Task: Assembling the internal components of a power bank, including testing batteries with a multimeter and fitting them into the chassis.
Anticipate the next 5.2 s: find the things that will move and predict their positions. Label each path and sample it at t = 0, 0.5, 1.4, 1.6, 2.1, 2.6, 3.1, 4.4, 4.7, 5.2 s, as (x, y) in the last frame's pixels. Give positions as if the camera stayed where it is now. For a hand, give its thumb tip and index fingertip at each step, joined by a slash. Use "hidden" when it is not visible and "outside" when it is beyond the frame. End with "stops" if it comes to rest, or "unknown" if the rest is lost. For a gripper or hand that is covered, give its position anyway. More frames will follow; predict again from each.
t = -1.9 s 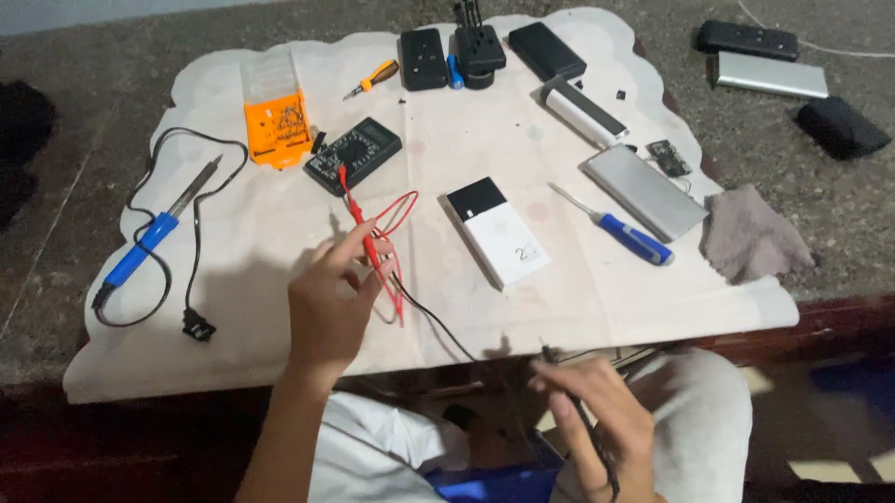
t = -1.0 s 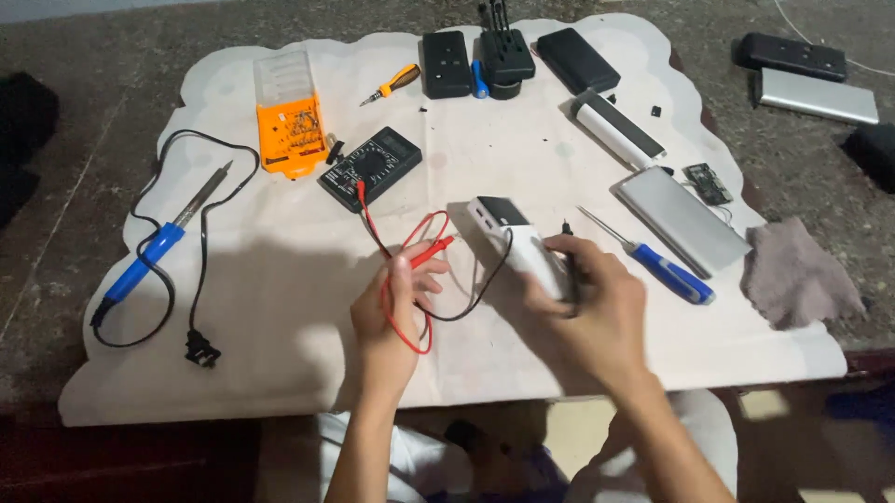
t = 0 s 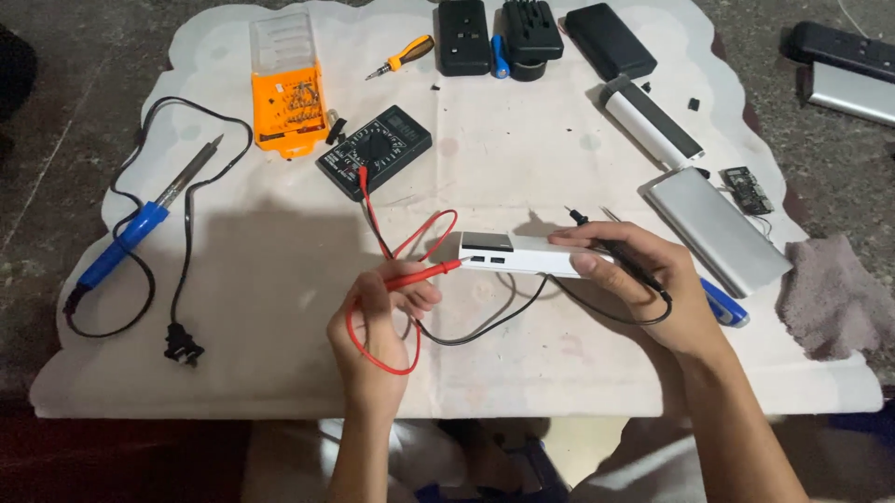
red multimeter probe: (421, 275) (427, 274) (436, 256) (432, 257) (437, 271) (436, 270) (437, 265) (431, 254) (450, 257) (486, 370)
black multimeter probe: (617, 253) (614, 249) (626, 247) (625, 244) (622, 238) (615, 243) (619, 216) (651, 274) (622, 328) (580, 424)
white power bank: (531, 256) (523, 255) (533, 252) (534, 248) (530, 245) (528, 244) (541, 241) (551, 260) (540, 285) (545, 280)
left hand: (371, 275)/(421, 276) (389, 275)/(432, 275) (432, 237)/(463, 251) (433, 242)/(459, 243) (452, 256)/(464, 240) (459, 254)/(467, 236) (459, 254)/(468, 237) (429, 248)/(451, 231) (461, 257)/(473, 238) (497, 381)/(505, 348)
right hand: (579, 264)/(568, 237) (579, 252)/(563, 234) (572, 242)/(563, 226) (572, 242)/(562, 226) (575, 232)/(564, 220) (576, 230)/(565, 218) (581, 193)/(559, 215) (578, 265)/(597, 253) (564, 321)/(598, 317) (547, 422)/(543, 380)

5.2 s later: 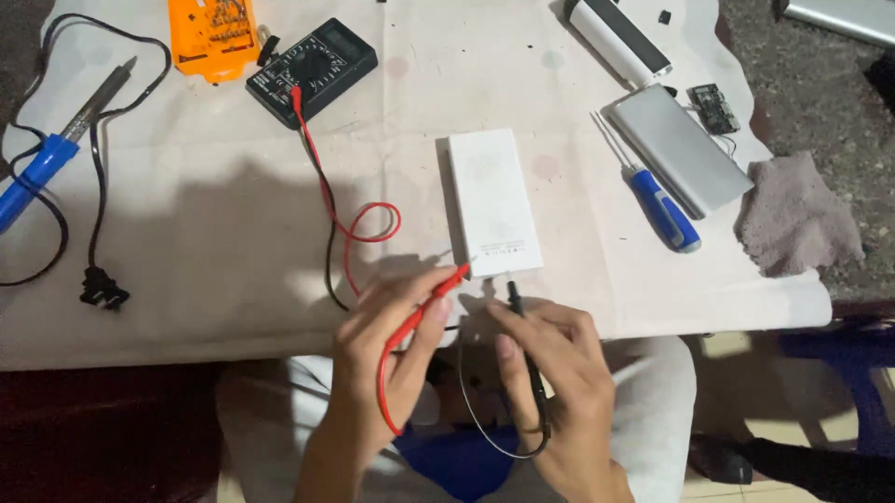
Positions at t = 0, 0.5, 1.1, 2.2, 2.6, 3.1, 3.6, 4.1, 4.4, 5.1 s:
red multimeter probe: (431, 299) (445, 320) (461, 331) (416, 240) (389, 205) (327, 225) (299, 252) stops
black multimeter probe: (529, 349) (539, 342) (542, 337) (574, 251) (554, 158) (539, 159) (438, 151) (326, 143) stops
white power bank: (495, 201) (495, 201) (495, 201) (495, 201) (487, 131) (462, 177) (487, 155) (484, 166) (490, 161) (485, 158)
blue-handled screwdriver: (656, 198) (656, 198) (656, 198) (656, 198) (656, 198) (656, 198) (656, 198) (681, 208) (656, 226) (577, 245)
left hand: (443, 309)/(450, 274) (457, 324)/(459, 291) (473, 329)/(475, 299) (424, 252)/(422, 221) (406, 213)/(404, 180) (342, 211)/(350, 178) (116, 171)/(131, 138) (473, 220)/(444, 131) (482, 203)/(458, 148) (466, 199)/(462, 162)
right hand: (496, 349)/(492, 307) (521, 336)/(515, 293) (524, 335)/(520, 294) (550, 240)/(540, 214) (454, 206)/(549, 124) (525, 217)/(524, 126) (359, 165)/(315, 69) (648, 235)/(681, 197) (637, 248)/(643, 199) (558, 258)/(551, 221)

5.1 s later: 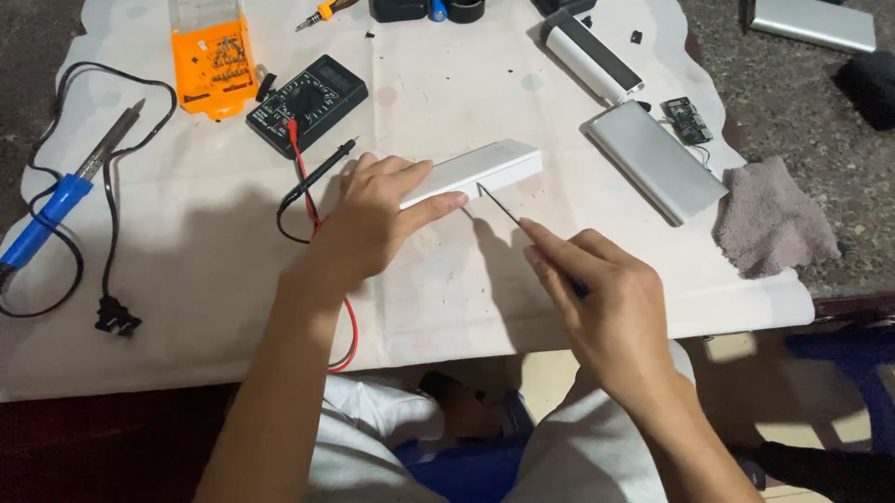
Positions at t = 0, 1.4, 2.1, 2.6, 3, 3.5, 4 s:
white power bank: (468, 176) (479, 183) (481, 185) (478, 190) (476, 179) (482, 184) (492, 193)
blue-handled screwdriver: (545, 245) (535, 245) (548, 229) (596, 220) (556, 216) (614, 238) (607, 227)
left hand: (452, 213)/(447, 180) (446, 225)/(439, 189) (443, 226)/(441, 180) (439, 229)/(438, 178) (436, 224)/(439, 166) (442, 225)/(439, 170) (481, 263)/(445, 180)
right hand: (537, 262)/(529, 229) (533, 251)/(512, 234) (554, 232)/(537, 222) (610, 220)/(584, 206) (569, 212)/(543, 197) (611, 249)/(599, 226) (608, 242)/(598, 210)

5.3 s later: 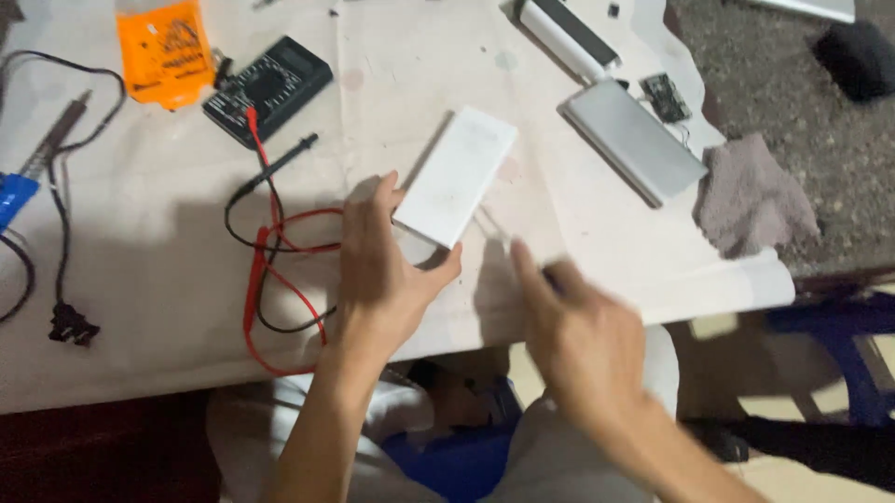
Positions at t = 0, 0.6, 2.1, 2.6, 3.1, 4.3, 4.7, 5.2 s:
white power bank: (456, 176) (461, 181) (470, 172) (471, 172) (466, 178) (410, 170) (411, 155) (406, 154)
blue-handled screwdriver: (534, 267) (532, 290) (520, 256) (520, 251) (536, 249) (519, 161) (515, 150) (524, 160)
left hand: (455, 247)/(396, 173) (453, 248)/(400, 174) (458, 253)/(416, 178) (456, 246)/(417, 176) (454, 248)/(414, 187) (452, 226)/(388, 204) (449, 217)/(384, 198) (440, 218)/(381, 198)
right hand: (548, 288)/(524, 234) (550, 324)/(520, 270) (539, 281)/(495, 247) (518, 299)/(477, 248) (537, 251)/(572, 246) (526, 158)/(533, 159) (528, 147)/(532, 143) (533, 156)/(542, 158)

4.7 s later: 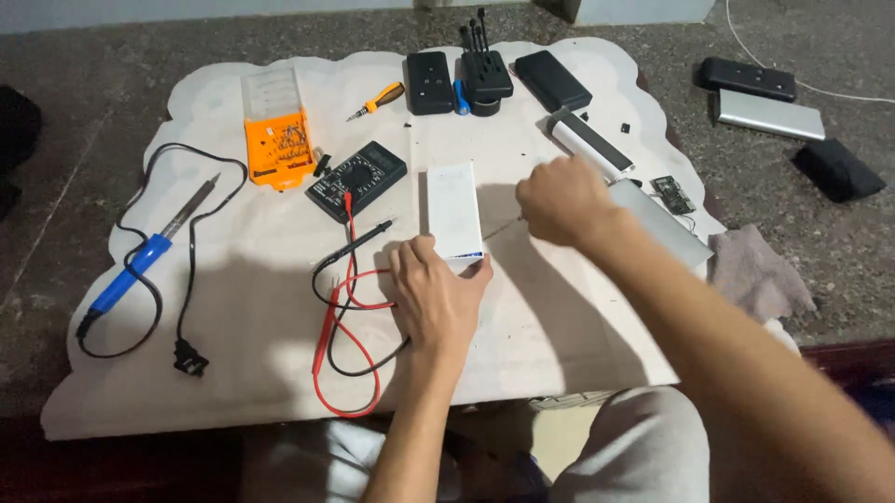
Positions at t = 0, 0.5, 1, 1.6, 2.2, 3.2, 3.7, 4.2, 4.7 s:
white power bank: (454, 214) (450, 210) (461, 214) (469, 210) (473, 210) (471, 215) (473, 227) (486, 227) (484, 213)
blue-handled screwdriver: (534, 212) (542, 221) (559, 225) (560, 232) (556, 229) (526, 198) (510, 165) (506, 155) (544, 235)
left hand: (482, 263)/(433, 246) (475, 263)/(430, 246) (477, 268)/(432, 236) (480, 270)/(432, 228) (485, 256)/(435, 231) (482, 260)/(435, 236) (481, 256)/(430, 235) (485, 251)/(438, 231) (493, 238)/(426, 207)
right hand: (544, 211)/(547, 208) (549, 217)/(555, 219) (582, 230)/(579, 227) (570, 233)/(569, 228) (568, 220)/(570, 225) (540, 190)/(545, 199) (487, 175)/(497, 181) (480, 180)/(488, 189) (541, 243)/(547, 237)

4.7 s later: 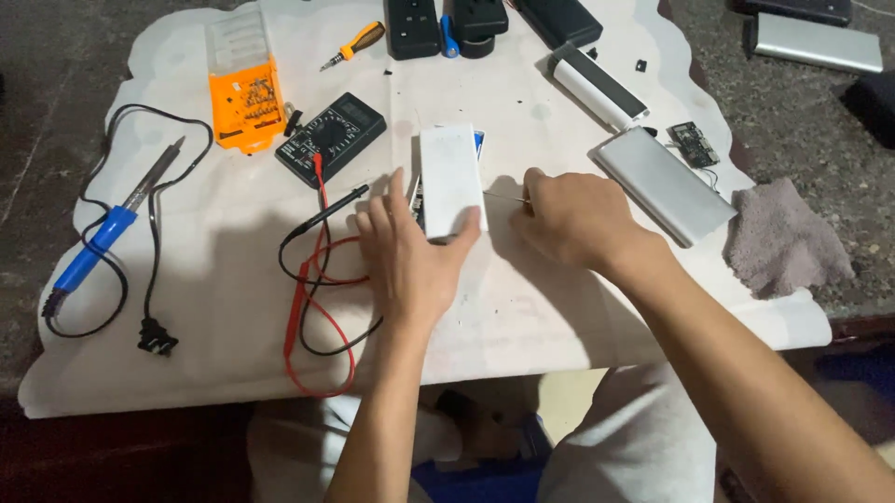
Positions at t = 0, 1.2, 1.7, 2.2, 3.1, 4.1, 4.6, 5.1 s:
blue-handled screwdriver: (538, 204) (546, 211) (586, 224) (614, 225) stops
white power bank cover: (452, 182) (420, 192) (447, 213) (465, 254) (528, 191) (520, 194) stops
left hand: (475, 211)/(398, 175) (403, 207)/(406, 192) (411, 209)/(419, 208) (378, 210)/(449, 235) (433, 214)/(430, 200) (418, 208)/(425, 187) (418, 211)/(424, 191) (424, 207)/(436, 182)
right hand: (535, 214)/(542, 206) (543, 217)/(529, 203) (565, 215)/(568, 204) (519, 241)/(517, 215) (523, 232)/(540, 206) (534, 228)/(542, 210) stops

